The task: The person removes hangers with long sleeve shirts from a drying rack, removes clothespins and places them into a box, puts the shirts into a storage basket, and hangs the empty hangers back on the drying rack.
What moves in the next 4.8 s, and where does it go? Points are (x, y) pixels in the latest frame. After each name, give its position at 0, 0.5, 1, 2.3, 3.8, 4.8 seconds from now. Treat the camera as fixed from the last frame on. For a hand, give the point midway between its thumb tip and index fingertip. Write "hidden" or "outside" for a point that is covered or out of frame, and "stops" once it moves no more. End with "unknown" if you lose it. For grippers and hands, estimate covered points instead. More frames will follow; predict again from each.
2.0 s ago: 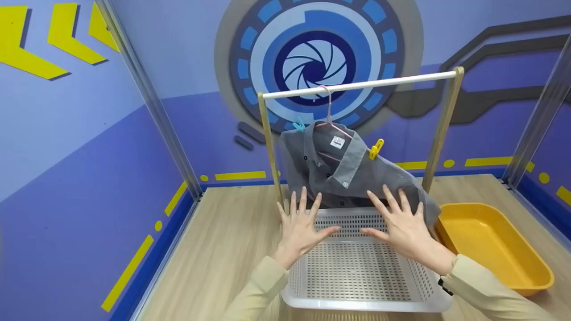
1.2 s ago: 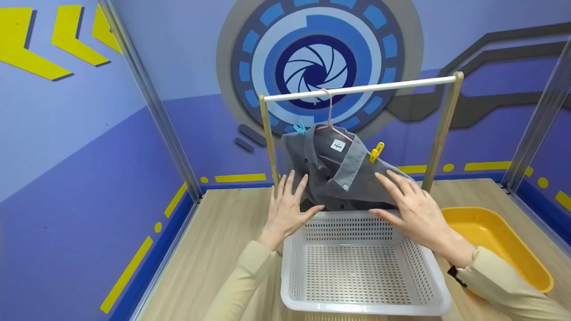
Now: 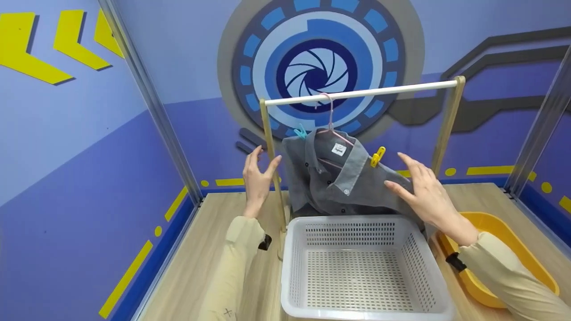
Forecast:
pink hanger: (331, 129) (331, 129) (331, 129) (331, 128) (331, 130) (351, 117)
yellow clothespin: (377, 157) (377, 157) (377, 157) (377, 157) (378, 157) (406, 144)
light blue clothespin: (301, 134) (301, 134) (301, 134) (301, 134) (299, 137) (314, 125)
right hand: (395, 173) (401, 170) (403, 170) (389, 173) (391, 176) (419, 163)

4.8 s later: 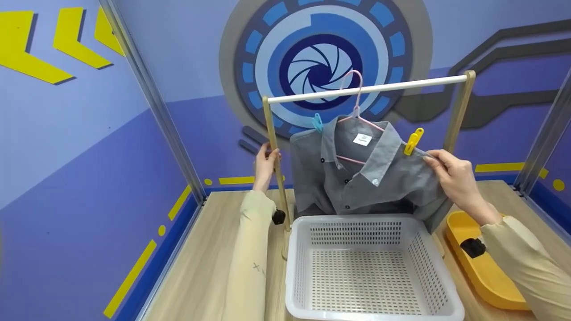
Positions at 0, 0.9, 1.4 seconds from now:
gray long sleeve shirt: (368, 177) (378, 174) (382, 177)
pink hanger: (356, 114) (372, 103) (377, 106)
yellow clothespin: (413, 142) (437, 134) (446, 138)
light blue clothespin: (318, 123) (325, 114) (324, 121)
right hand: (427, 162) (450, 156) (460, 159)

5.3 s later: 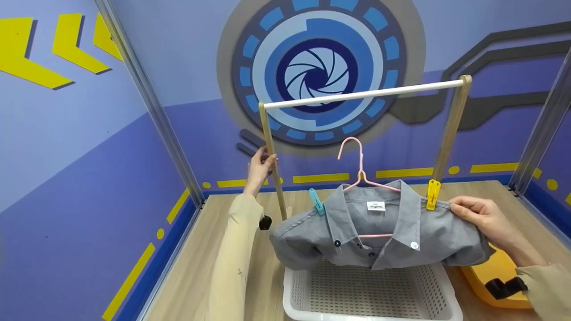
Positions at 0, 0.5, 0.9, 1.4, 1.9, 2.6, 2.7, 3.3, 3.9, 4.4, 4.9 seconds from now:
gray long sleeve shirt: (377, 236) (376, 240) (373, 244) (370, 248) stops
pink hanger: (361, 176) (361, 180) (356, 187) (354, 193) stops
yellow clothespin: (433, 195) (429, 199) (422, 205) (419, 211) (415, 216) stops
light blue clothespin: (317, 202) (317, 204) (314, 210) (314, 216) stops
left hand: (279, 154) (278, 155) (279, 155) (278, 155) (278, 155) (278, 155) (278, 156) (272, 170) (293, 193) (311, 224) (314, 233)
right hand: (451, 211) (446, 215) (439, 220) (436, 225) (432, 230) stops

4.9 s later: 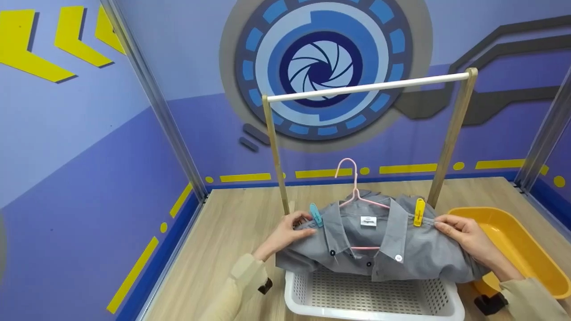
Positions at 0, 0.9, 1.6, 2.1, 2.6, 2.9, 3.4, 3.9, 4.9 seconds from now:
pink hanger: (356, 193) (354, 194) (355, 199) (356, 199) (356, 199) (356, 199) (354, 199) (354, 198) (356, 205)
yellow clothespin: (418, 212) (418, 213) (418, 217) (418, 217) (417, 217) (418, 218) (418, 218) (420, 215) (429, 208)
right hand: (436, 228) (437, 225) (437, 210) (427, 209) (420, 212) (420, 214) (422, 214) (426, 210) (439, 203)

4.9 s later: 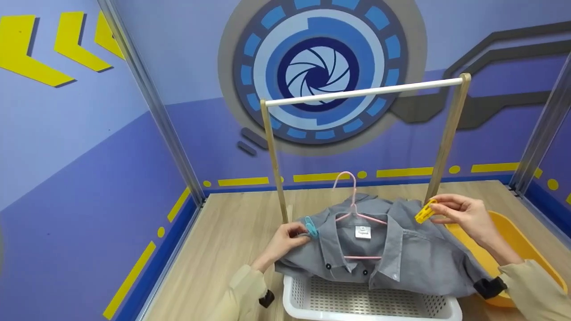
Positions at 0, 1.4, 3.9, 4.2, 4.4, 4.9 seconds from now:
yellow clothespin: (426, 211) (458, 204) hidden hidden (486, 261) (486, 261)
right hand: (435, 207) (460, 206) (485, 258) unknown

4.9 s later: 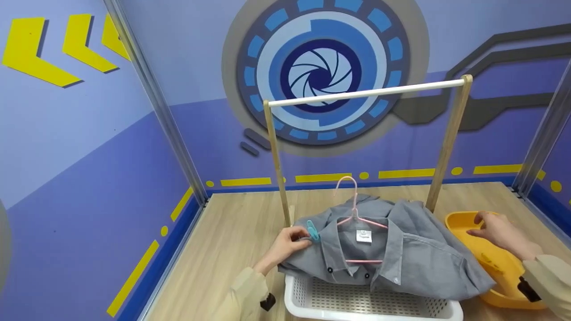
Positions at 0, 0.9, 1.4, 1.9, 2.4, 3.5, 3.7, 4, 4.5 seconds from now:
gray long sleeve shirt: (377, 253) (377, 253) (378, 253) (377, 253) (385, 263) (371, 255) stops
right hand: (471, 233) (424, 219) (392, 229) (360, 235) (329, 240) (309, 227) (309, 228) (309, 230) (310, 233)

